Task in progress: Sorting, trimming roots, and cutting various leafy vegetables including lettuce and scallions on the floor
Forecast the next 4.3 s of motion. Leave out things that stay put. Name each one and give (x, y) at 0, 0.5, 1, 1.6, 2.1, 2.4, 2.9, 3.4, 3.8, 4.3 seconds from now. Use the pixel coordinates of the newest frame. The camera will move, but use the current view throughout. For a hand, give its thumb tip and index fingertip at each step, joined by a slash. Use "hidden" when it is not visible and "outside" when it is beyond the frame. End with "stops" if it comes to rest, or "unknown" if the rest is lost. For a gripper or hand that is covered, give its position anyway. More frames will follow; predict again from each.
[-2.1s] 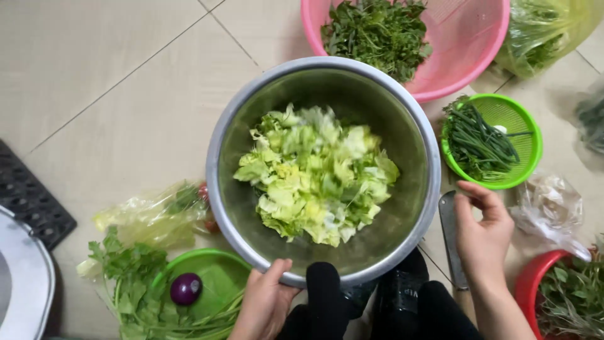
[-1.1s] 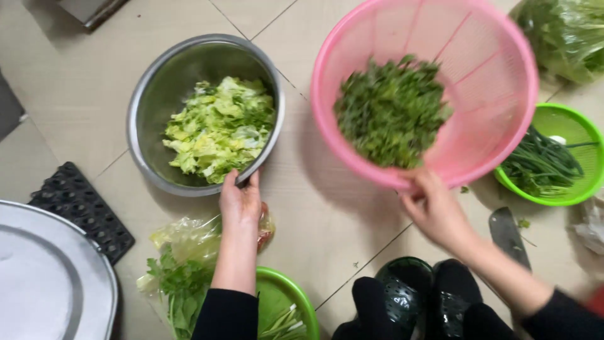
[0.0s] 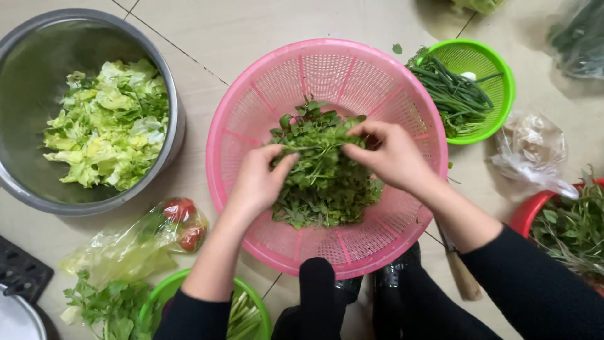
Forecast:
pile of leafy green herbs: (323, 165) (323, 159) (327, 160) (328, 165) (321, 151) (318, 154) (320, 154) (321, 142) (318, 153) (315, 146)
left hand: (294, 159)/(296, 155) (278, 153)/(287, 147) (288, 146)/(286, 116) (320, 168)/(310, 134) (284, 132)/(284, 129) (274, 130)/(275, 143) (295, 150)/(287, 150) (294, 179)/(284, 133) (278, 160)/(279, 124) (312, 164)/(284, 164)
right hand: (348, 154)/(348, 140) (367, 142)/(363, 132) (371, 151)/(361, 120) (338, 157)/(333, 124) (360, 124)/(353, 93) (357, 121)/(370, 104) (331, 162)/(339, 144) (367, 149)/(363, 100) (371, 141)/(353, 108) (313, 154)/(348, 146)

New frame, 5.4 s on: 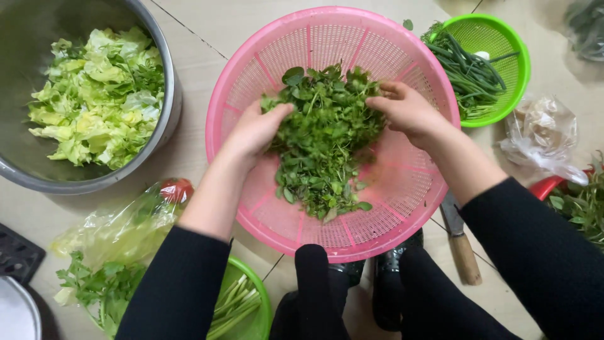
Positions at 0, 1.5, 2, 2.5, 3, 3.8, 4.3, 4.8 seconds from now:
pile of leafy green herbs: (323, 134) (337, 124) (330, 131) (320, 149) (318, 136) (311, 135) (311, 133) (320, 134)
left hand: (293, 105)/(283, 103) (308, 122)/(317, 83) (258, 126)/(290, 96) (322, 164)/(288, 170) (296, 135)/(293, 136) (291, 150)/(259, 145) (320, 165)/(312, 154) (307, 162)/(312, 150)
right hand: (363, 97)/(381, 83) (361, 110)/(347, 78) (377, 140)/(352, 81) (336, 156)/(358, 148) (355, 124)/(350, 116) (363, 116)/(343, 83) (367, 137)/(366, 129) (456, 198)/(464, 187)

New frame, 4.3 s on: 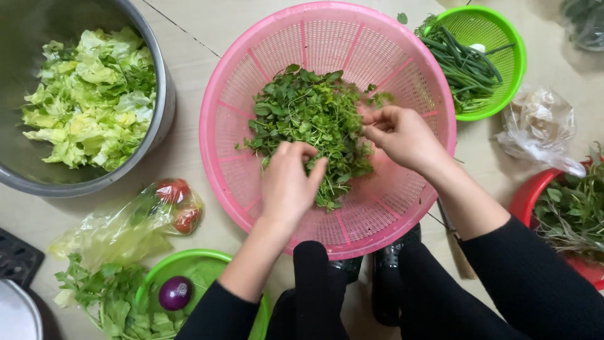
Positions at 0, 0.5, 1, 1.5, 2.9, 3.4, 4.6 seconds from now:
pile of leafy green herbs: (310, 130) (318, 131) (336, 137) (317, 143) (309, 136) (308, 131) (307, 132)
wooden-handled knife: (453, 229) (453, 229) (459, 216) (456, 208) (355, 175) (339, 164) (349, 170)
left hand: (319, 162)/(311, 152) (305, 160)/(311, 147) (331, 131)/(324, 128) (361, 107)/(364, 107) (279, 153)/(273, 148) (259, 161)/(268, 159) (277, 153)/(282, 153)
right hand: (365, 133)/(364, 125) (456, 192)/(464, 181) (443, 258)/(470, 236) (443, 259)/(472, 237) (390, 230)/(377, 191) (370, 215)/(357, 177) (377, 216)/(363, 180)

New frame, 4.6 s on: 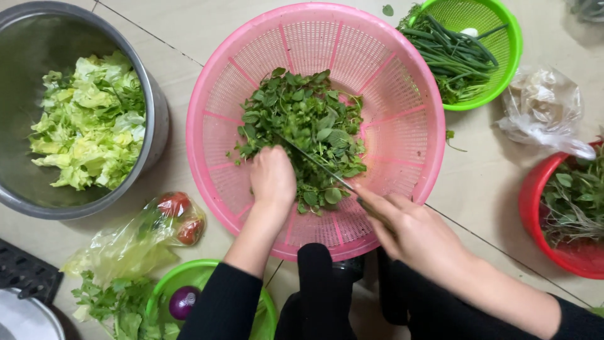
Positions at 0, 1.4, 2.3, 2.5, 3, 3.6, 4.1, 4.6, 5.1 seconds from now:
wooden-handled knife: (338, 179) (346, 180) (319, 175) (344, 171) (500, 226) (468, 223) (464, 254) stops
left hand: (274, 160)/(280, 160) (270, 161)/(268, 136) (279, 162)/(281, 162) (249, 176)/(248, 155) (309, 163)/(287, 100) (290, 148)/(249, 114) (289, 151)/(250, 100) (280, 122)/(283, 116) (252, 141)/(231, 94)
right hand: (376, 221)/(358, 185) (394, 235)/(378, 195) (350, 212)/(334, 184) (385, 221)/(370, 180) (482, 287)/(501, 271) (464, 270)/(477, 250) (322, 135)/(327, 81) (316, 96)/(323, 101) (347, 79)/(356, 57)

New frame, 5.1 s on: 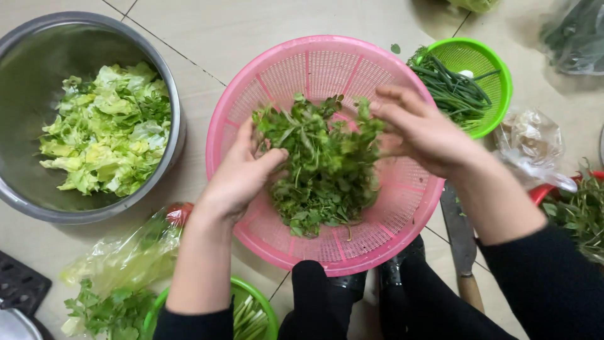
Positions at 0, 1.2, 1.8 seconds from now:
pile of leafy green herbs: (319, 162) (327, 153) (318, 179)
left hand: (285, 156)/(265, 115) (306, 159)/(272, 160) (293, 191)/(260, 188)
right hand: (372, 110)/(375, 94) (355, 116)/(365, 98) (352, 183)/(327, 174)

